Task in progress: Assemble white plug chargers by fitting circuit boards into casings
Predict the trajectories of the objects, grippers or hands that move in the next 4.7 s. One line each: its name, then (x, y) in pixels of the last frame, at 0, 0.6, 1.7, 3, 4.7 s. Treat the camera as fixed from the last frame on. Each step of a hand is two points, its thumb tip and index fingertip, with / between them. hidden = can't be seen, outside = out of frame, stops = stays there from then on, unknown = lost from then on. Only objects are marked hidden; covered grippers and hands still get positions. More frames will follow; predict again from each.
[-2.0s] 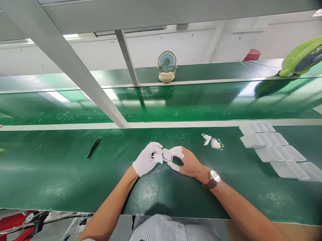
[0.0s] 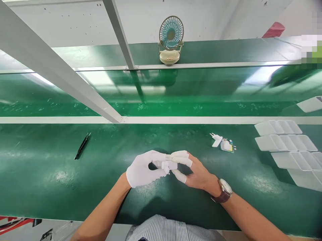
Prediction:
white plug charger with cap: (169, 165) (169, 163) (168, 163) (156, 108) (114, 99)
left hand: (165, 172)/(168, 164) (167, 169)/(167, 173) (163, 170)/(163, 158) (161, 111)/(154, 111) unknown
right hand: (177, 170)/(173, 161) (177, 171)/(173, 162) (177, 170)/(174, 162) (178, 159)/(178, 148) (178, 158)/(178, 148)

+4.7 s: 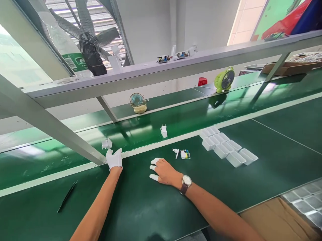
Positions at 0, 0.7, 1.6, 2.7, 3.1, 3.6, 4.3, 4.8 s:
circuit board with wired plug cap: (184, 154) (183, 153) (182, 162) (177, 163) (153, 161) (153, 164) (149, 171) (150, 171)
white charger casing: (208, 144) (208, 144) (198, 145) (146, 173) (145, 175) (145, 169) (146, 173) (146, 174)
right hand: (151, 177)/(151, 169) (184, 153)/(179, 147) (201, 150)/(198, 147) (179, 167)/(176, 155) (157, 166)/(152, 153) (157, 171)/(153, 158) (155, 177)/(148, 164) (155, 177)/(147, 165)

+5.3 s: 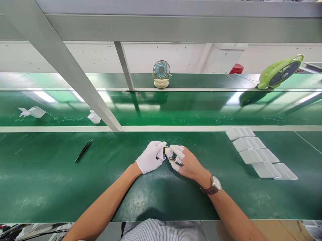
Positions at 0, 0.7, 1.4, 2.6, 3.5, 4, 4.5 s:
circuit board with wired plug cap: (169, 153) (168, 156) (159, 147) stops
left hand: (160, 158)/(167, 143) (167, 159)/(170, 152) (159, 149)/(159, 140) (160, 151)/(159, 140) (159, 150)/(161, 141) (159, 150)/(160, 143) (162, 149)/(159, 144)
right hand: (174, 160)/(169, 147) (167, 163)/(169, 144) (168, 159)/(162, 152) (166, 157)/(164, 146) (165, 157)/(159, 150) (163, 157)/(158, 150) (165, 157)/(162, 154)

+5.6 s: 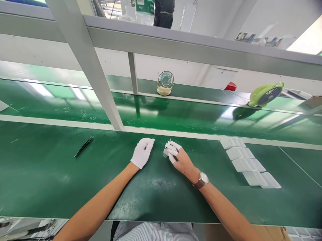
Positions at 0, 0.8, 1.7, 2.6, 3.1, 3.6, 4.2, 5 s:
circuit board with wired plug cap: (168, 149) (163, 155) (164, 156) (164, 156) (165, 156) (165, 156) (165, 156) (164, 153)
white charger casing: (167, 152) (165, 158) (166, 159) (166, 158) stops
left hand: (151, 141)/(154, 141) (163, 159)/(162, 150) (162, 161)/(160, 152) (162, 161)/(161, 153) (162, 161)/(161, 153) (162, 161)/(161, 153) (162, 161)/(161, 153) (164, 156)/(163, 145)
right hand: (171, 154)/(166, 147) (167, 165)/(161, 159) (170, 163)/(168, 154) (169, 162)/(167, 154) (172, 160)/(172, 155) (171, 163)/(169, 154) (169, 164)/(163, 156) (168, 152)/(161, 152)

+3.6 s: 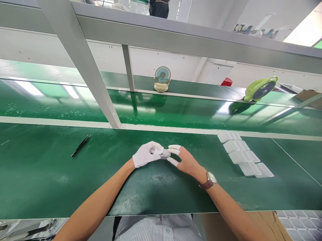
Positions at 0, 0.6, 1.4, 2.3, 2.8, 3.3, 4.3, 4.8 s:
circuit board with wired plug cap: (164, 153) (164, 152) (163, 149) stops
left hand: (161, 158)/(160, 149) (161, 157)/(160, 149) (163, 152)/(162, 142) (162, 151)/(161, 141) (158, 150)/(159, 140) (158, 152)/(160, 145) (158, 152)/(159, 140) (159, 154)/(159, 149)
right hand: (170, 159)/(167, 150) (168, 160)/(162, 153) (167, 149)/(160, 149) (166, 154)/(163, 147) (168, 157)/(167, 147) (170, 154)/(170, 146) (169, 157)/(173, 139) (165, 157)/(166, 143)

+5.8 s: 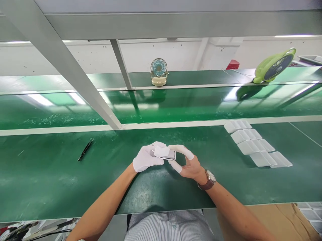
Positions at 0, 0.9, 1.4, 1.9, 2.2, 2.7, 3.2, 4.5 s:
circuit board with wired plug cap: (163, 153) (164, 154) (164, 151) (163, 154) (163, 154) (168, 155) (167, 156) (168, 143)
white charger casing: (169, 155) (169, 156) (169, 155) (169, 155) (169, 154) (170, 152) (169, 153) (167, 148)
left hand: (164, 163)/(163, 153) (164, 167)/(165, 151) (165, 163)/(163, 150) (167, 161)/(165, 149) (167, 158)/(166, 147) (164, 159)/(161, 152) (167, 158)/(162, 163) (152, 147)/(151, 133)
right hand: (173, 161)/(173, 149) (174, 162)/(174, 149) (173, 161)/(176, 145) (173, 161)/(173, 148) (173, 160)/(172, 148) (172, 158)/(173, 147) (172, 161)/(175, 148) (172, 151)/(169, 144)

